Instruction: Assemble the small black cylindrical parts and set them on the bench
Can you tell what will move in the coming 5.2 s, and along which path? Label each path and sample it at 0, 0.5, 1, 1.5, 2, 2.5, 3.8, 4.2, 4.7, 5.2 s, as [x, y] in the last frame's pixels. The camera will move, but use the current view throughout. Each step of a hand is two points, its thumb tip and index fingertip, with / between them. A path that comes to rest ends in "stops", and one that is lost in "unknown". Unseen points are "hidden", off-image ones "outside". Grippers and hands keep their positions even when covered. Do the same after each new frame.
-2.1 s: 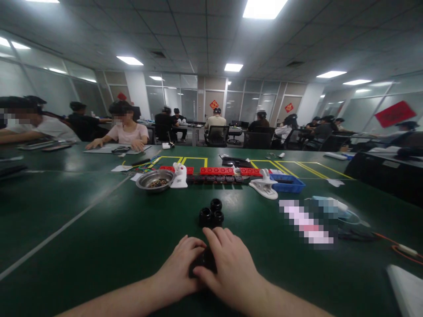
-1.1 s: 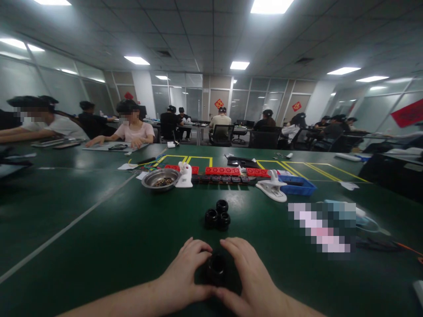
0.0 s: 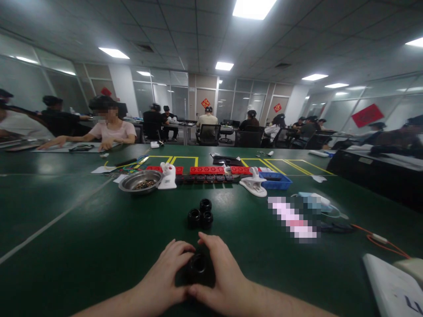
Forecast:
right hand: [195, 292]/[199, 237] [197, 286]/[200, 232] [196, 289]/[198, 235] [197, 286]/[197, 237] [197, 287]/[193, 244] [197, 284]/[194, 239] [194, 294]/[195, 240] [200, 286]/[194, 243] [196, 287]/[195, 239] [197, 285]/[197, 240]

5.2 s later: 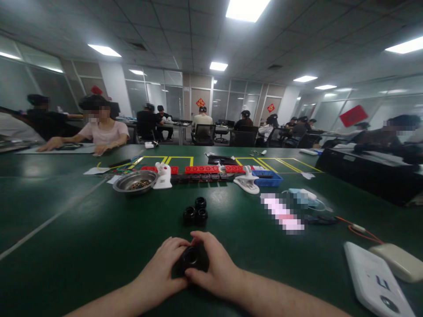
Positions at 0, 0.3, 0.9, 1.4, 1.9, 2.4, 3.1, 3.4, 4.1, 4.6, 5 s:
right hand: [192, 277]/[191, 235] [189, 280]/[193, 230] [185, 286]/[191, 231] [189, 281]/[190, 232] [193, 280]/[187, 237] [195, 274]/[191, 233] [196, 273]/[192, 235] [191, 272]/[193, 233] [195, 277]/[189, 238] [192, 276]/[188, 236] [190, 274]/[190, 233]

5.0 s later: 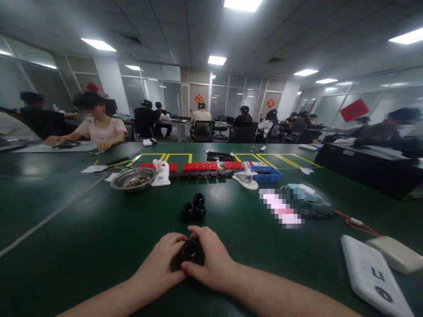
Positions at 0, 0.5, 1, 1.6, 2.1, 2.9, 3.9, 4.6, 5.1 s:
right hand: [188, 269]/[188, 229] [187, 269]/[188, 231] [184, 270]/[190, 228] [186, 271]/[190, 229] [186, 270]/[188, 229] [193, 268]/[187, 229] [191, 267]/[189, 230] [194, 269]/[189, 235] [176, 245]/[196, 242]

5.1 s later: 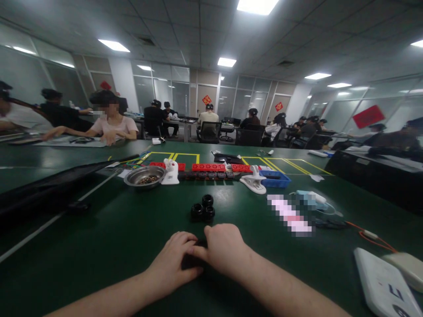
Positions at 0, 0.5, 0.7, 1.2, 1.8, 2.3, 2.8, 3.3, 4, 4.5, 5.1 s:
right hand: [189, 245]/[207, 243] [191, 261]/[206, 245] [195, 264]/[202, 250] [193, 262]/[197, 249] [200, 269]/[207, 250] [199, 272]/[203, 247] [199, 271]/[205, 247] [201, 268]/[201, 245] [203, 268]/[202, 235] [202, 275]/[201, 234] [199, 277]/[202, 243]

